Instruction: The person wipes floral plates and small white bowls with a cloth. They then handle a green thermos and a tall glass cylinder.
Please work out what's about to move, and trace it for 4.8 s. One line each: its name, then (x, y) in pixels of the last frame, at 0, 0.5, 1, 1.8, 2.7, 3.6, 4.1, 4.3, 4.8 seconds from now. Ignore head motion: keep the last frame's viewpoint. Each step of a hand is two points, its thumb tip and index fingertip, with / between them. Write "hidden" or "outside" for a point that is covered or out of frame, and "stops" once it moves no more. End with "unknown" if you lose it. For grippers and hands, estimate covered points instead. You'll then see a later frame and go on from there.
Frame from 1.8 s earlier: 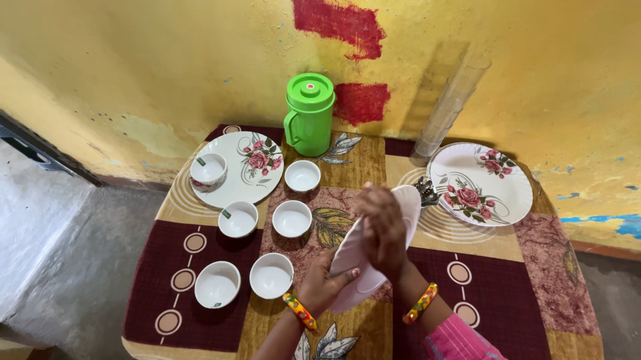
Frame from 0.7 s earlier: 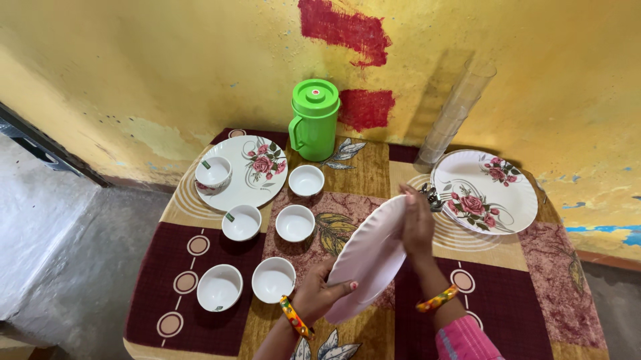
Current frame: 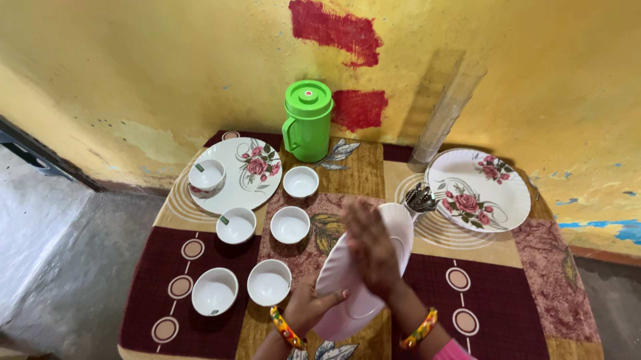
small pink cloth: hidden hidden hidden hidden (393, 216) (340, 232) (334, 233) (382, 206) (413, 226)
left hand: (347, 295)/(347, 280) (351, 295)/(352, 279) (350, 294)/(351, 281) (349, 297)/(348, 275) (341, 285)/(343, 277) (339, 282)/(341, 271) (341, 286)/(344, 275) (343, 289)/(344, 282) (346, 294)/(347, 289)
right hand: (355, 238)/(344, 210) (357, 244)/(351, 214) (350, 247)/(344, 217) (414, 206)/(404, 208) (397, 228)/(397, 215) (345, 266)/(338, 240) (343, 270)/(330, 245) (381, 226)/(383, 197) (417, 224)/(417, 205)

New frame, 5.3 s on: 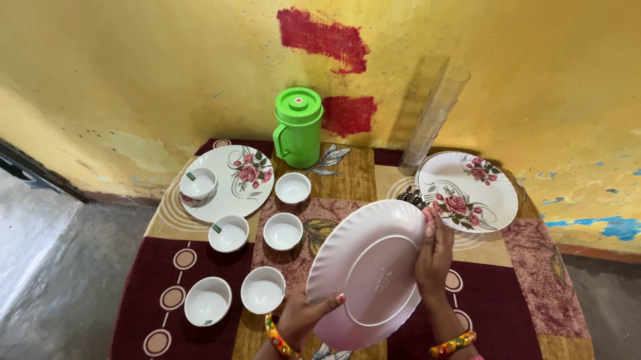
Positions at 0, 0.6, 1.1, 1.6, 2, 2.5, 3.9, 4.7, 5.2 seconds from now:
white plate with pink roses: (368, 274) (358, 270) (356, 272) (332, 250) (337, 252) (339, 257) (358, 279) stops
small pink cloth: (430, 213) (409, 212) (401, 218) (396, 260) (328, 271) (381, 243) (372, 231) (367, 228) (372, 227)
left hand: (341, 298)/(342, 279) (325, 283)/(330, 278) (324, 281)/(330, 277) (282, 259)/(292, 249) (283, 259)/(294, 249) (286, 263)/(299, 255) (312, 274)/(315, 267) (323, 277)/(329, 267) (330, 285)/(335, 282)
right hand: (431, 226)/(431, 207) (412, 223)/(414, 201) (401, 233)/(400, 210) (396, 276)/(400, 250) (332, 310)/(314, 285) (380, 270)/(371, 240) (366, 263)/(363, 232) (369, 260)/(364, 235) (370, 246)/(373, 222)

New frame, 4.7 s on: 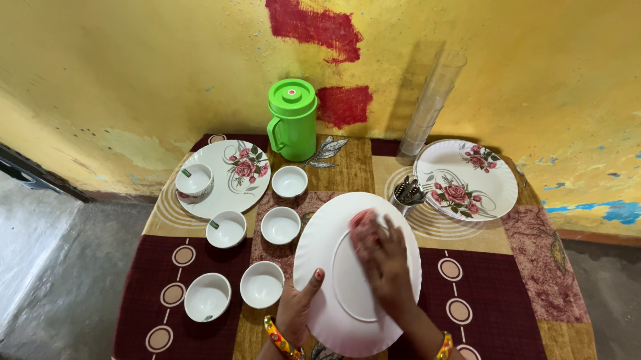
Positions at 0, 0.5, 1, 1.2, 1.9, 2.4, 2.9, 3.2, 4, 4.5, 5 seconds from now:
small pink cloth: (362, 223) (367, 222) (377, 215) (343, 234) (373, 208) (378, 206) (349, 213) (408, 247) (400, 237) (358, 211) (347, 215)
left hand: (319, 273)/(325, 263) (327, 280)/(332, 278) (336, 286)/(339, 278) (340, 289)/(341, 278) (343, 301)/(345, 292) (341, 303)/(345, 295) (340, 300)/(342, 290) (332, 296)/(332, 282) (337, 288)/(343, 277) (306, 272)/(331, 282) (309, 272)/(330, 282)
right hand: (364, 255)/(359, 230) (365, 241)/(368, 217) (375, 237)/(378, 208) (345, 272)/(340, 242) (376, 230)/(375, 199) (387, 226)/(375, 207) (356, 242)/(344, 218) (412, 223)/(404, 216) (404, 231)/(396, 229) (359, 239)/(350, 213) (347, 242)/(338, 217)

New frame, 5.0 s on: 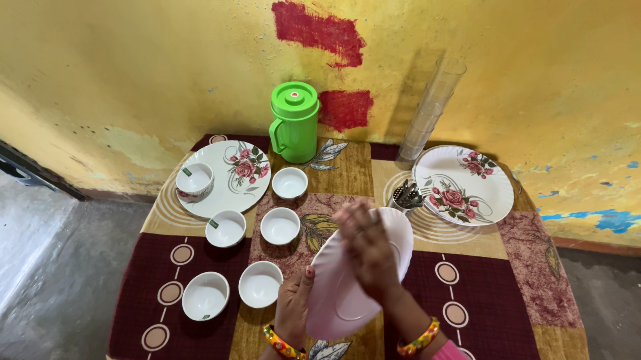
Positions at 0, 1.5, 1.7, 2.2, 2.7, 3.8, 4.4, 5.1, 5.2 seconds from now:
white plate with pink roses: (360, 273) (344, 281) (335, 268) (338, 265) (336, 271) (347, 270) (361, 290) (349, 274) (350, 277)
small pink cloth: (346, 214) hidden (403, 264) (339, 260) (310, 248) (404, 254) (444, 253) (314, 251) (339, 229)
left hand: (306, 270)/(327, 281) (301, 285)/(311, 285) (283, 275)/(301, 275) (278, 262)/(299, 257) (271, 267)/(296, 261) (290, 281)/(299, 297) (289, 264)/(310, 260) (289, 261)/(310, 253) (290, 261)/(311, 252)
right hand: (345, 240)/(337, 215) (407, 233)/(400, 227) (406, 260)/(410, 262) (341, 283)/(340, 251) (318, 283)/(310, 248) (410, 233)/(404, 226) (465, 228)/(444, 243) (318, 267)/(309, 242) (337, 244)/(336, 223)

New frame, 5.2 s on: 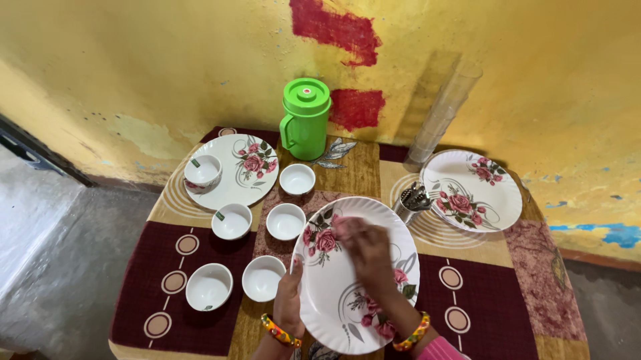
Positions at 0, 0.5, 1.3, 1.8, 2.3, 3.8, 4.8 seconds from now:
white plate with pink roses: (356, 275) (368, 280) (353, 282) (350, 276) (351, 278) (347, 279) (339, 281)
small pink cloth: (346, 227) (326, 268) (307, 246) (324, 246) (315, 226) (397, 231) (378, 218)
left hand: (296, 257)/(317, 249) (308, 262)/(334, 261) (285, 262)/(316, 256) (289, 254)/(316, 248) (287, 251)/(315, 242) (315, 285)/(320, 259) (303, 268)/(312, 269)
right hand: (343, 242)/(343, 221) (337, 285)/(333, 268) (318, 266)/(310, 243) (321, 266)/(323, 242) (325, 242)/(317, 218) (398, 234)/(405, 212) (383, 232)/(382, 212)

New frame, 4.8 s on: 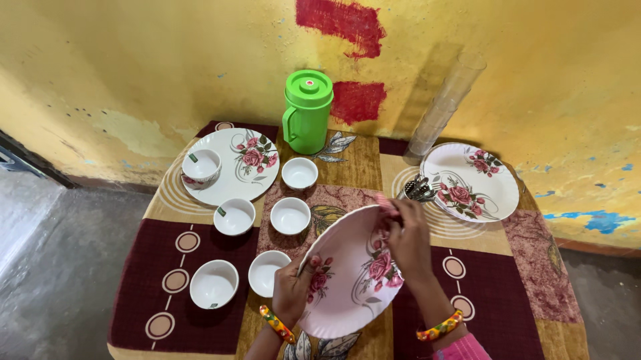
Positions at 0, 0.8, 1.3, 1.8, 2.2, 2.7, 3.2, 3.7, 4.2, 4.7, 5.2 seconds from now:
small pink cloth: (387, 208) (369, 225) (362, 269) (333, 277) (335, 260) (346, 265) (325, 270) (347, 256) (344, 261) (350, 233) (363, 216)
left hand: (315, 259)/(322, 260) (298, 255)/(318, 263) (288, 253)/(312, 261) (286, 253)/(309, 262) (288, 249)/(313, 253) (293, 250)/(315, 263) (288, 247)/(312, 256) (293, 251)/(315, 259) (290, 249)/(313, 257) (287, 250)/(310, 256) (301, 258)/(321, 262)
right hand: (392, 222)/(391, 203) (372, 236)/(371, 216) (368, 286)/(362, 270) (347, 301)/(337, 279) (341, 285)/(338, 249) (353, 281)/(348, 255) (340, 281)/(329, 270) (354, 267)/(347, 248) (348, 284)/(341, 261) (347, 252)/(348, 236) (359, 233)/(364, 223)

